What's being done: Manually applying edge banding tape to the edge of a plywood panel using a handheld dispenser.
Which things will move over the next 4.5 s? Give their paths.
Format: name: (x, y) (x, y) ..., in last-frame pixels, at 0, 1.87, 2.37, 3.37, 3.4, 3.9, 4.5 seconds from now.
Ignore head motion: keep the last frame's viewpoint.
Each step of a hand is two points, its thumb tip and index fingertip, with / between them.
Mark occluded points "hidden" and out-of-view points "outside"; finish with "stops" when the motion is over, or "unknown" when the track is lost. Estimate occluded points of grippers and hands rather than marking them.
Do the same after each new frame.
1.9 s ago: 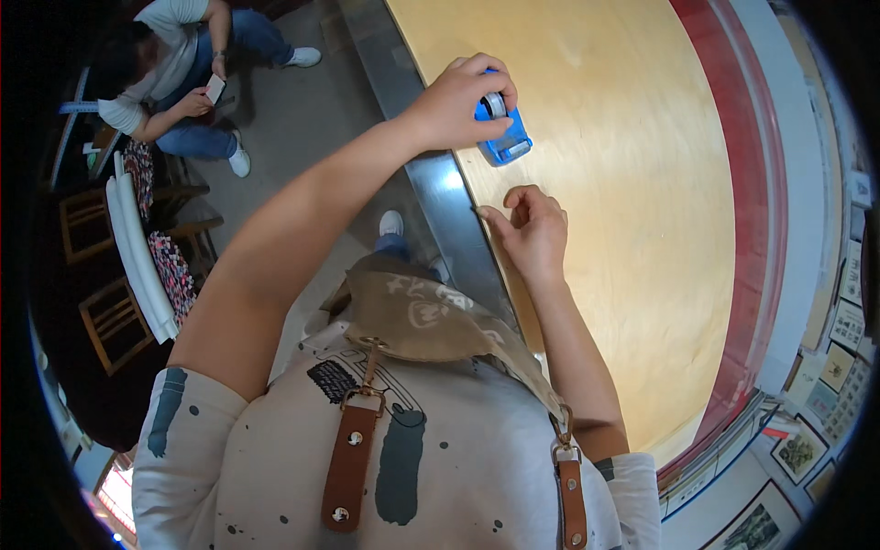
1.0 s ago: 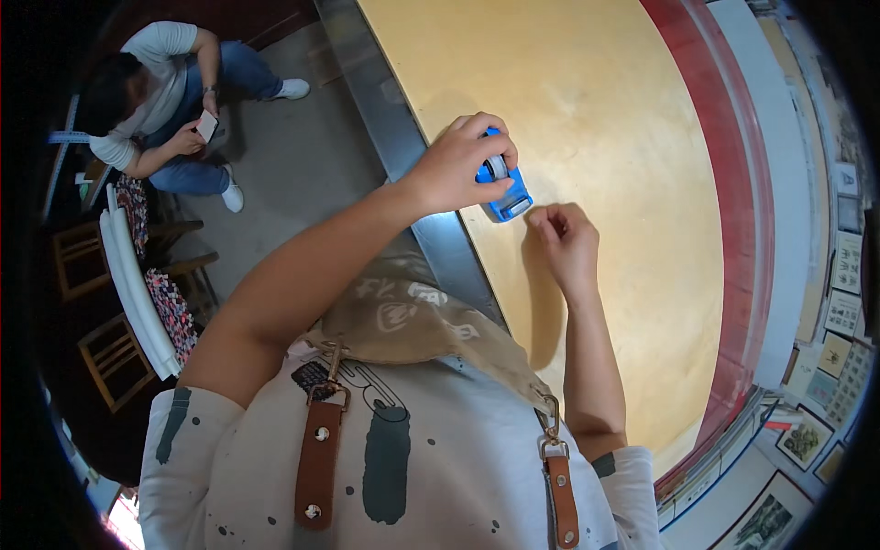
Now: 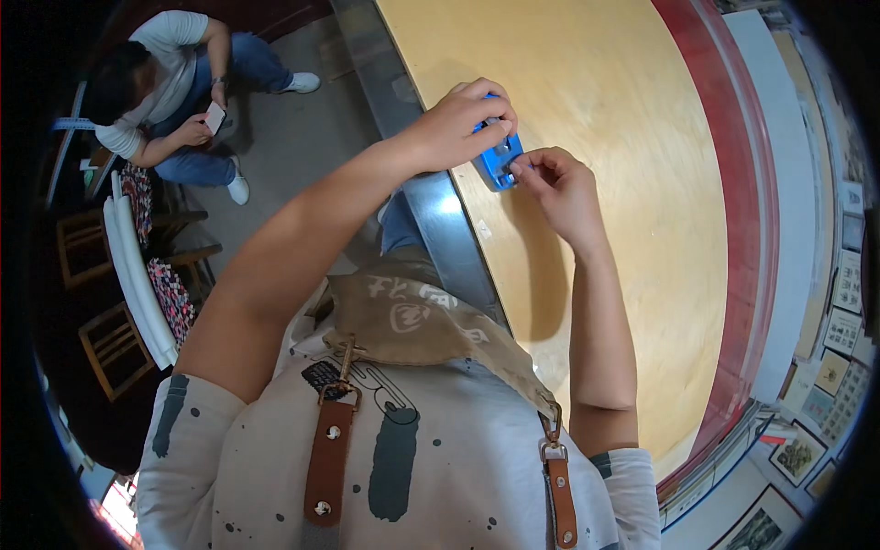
blue tape dispenser: (499, 148) (480, 94) (463, 59) (449, 56) (446, 55) (446, 62) (470, 78)
left hand: (505, 130)/(504, 127) (479, 88)/(477, 72) (461, 54)/(462, 39) (449, 46)/(452, 42) (447, 48)/(450, 41) (444, 61)/(447, 45) (465, 76)/(472, 62)
right hand: (515, 168)/(519, 164) (513, 128)/(516, 129) (448, 126)/(454, 128) (467, 82)/(469, 84) (465, 83)/(467, 86) (561, 180)/(563, 187) (573, 208)/(581, 221)

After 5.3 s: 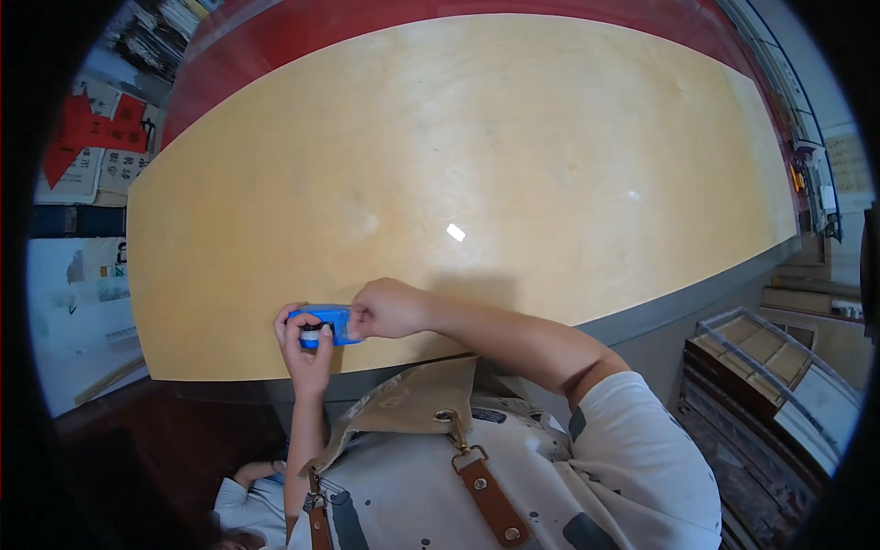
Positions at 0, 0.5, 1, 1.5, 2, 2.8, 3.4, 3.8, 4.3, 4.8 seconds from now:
left hand: (323, 328)/(314, 321) (330, 328)/(318, 321) (327, 330)/(315, 324) (304, 336)/(309, 331) (325, 338)/(314, 330) (336, 340)/(321, 333) (317, 334)/(320, 329) (325, 336)/(319, 329) (335, 333)/(322, 327) (337, 333)/(321, 325)
right hand: (365, 337)/(367, 335) (447, 159)/(449, 164) (437, 147)/(452, 142) (338, 333)/(346, 326) (368, 344)/(368, 339) (429, 83)/(438, 86) (343, 328)/(350, 323) (355, 342)/(356, 340) (371, 187)/(377, 188) (356, 166)/(375, 159)

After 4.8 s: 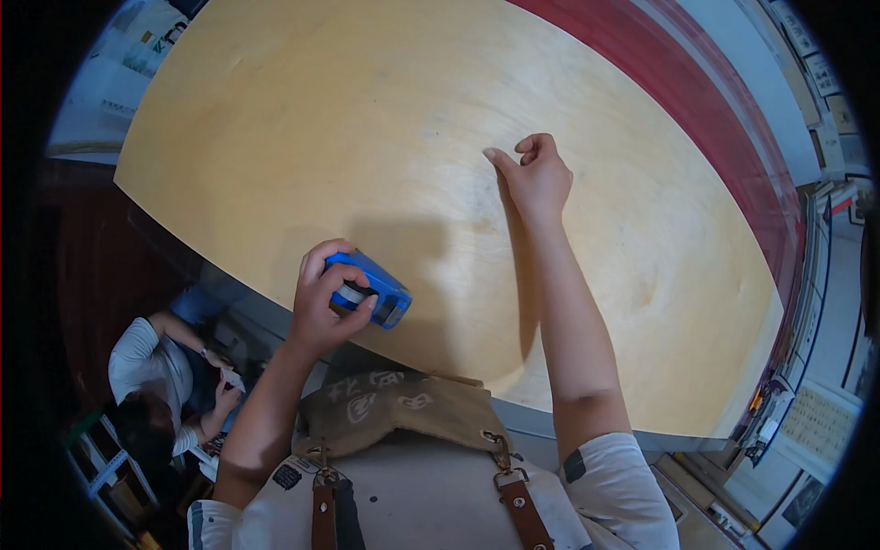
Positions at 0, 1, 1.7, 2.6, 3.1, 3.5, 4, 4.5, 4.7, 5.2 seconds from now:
blue tape dispenser: (369, 289) (372, 288) (370, 286) (384, 284) (288, 266) (282, 263) (278, 267) (259, 241) (242, 238) (234, 255)
left hand: (366, 299)/(357, 282) (372, 295)/(362, 280) (370, 294)/(359, 279) (386, 286)/(377, 270) (285, 259)/(275, 244) (283, 260)/(274, 247) (273, 256)/(274, 250) (260, 236)/(250, 224) (240, 230)/(229, 210) (272, 362)/(273, 343)
right hand: (496, 152)/(514, 161) (445, 224)/(447, 226) (437, 119)/(463, 129) (439, 290)/(441, 287) (349, 323)/(349, 319) (328, 314)/(344, 298) (301, 274)/(307, 268) (312, 308)/(310, 305) (307, 304)/(304, 300) (282, 306)/(301, 307)

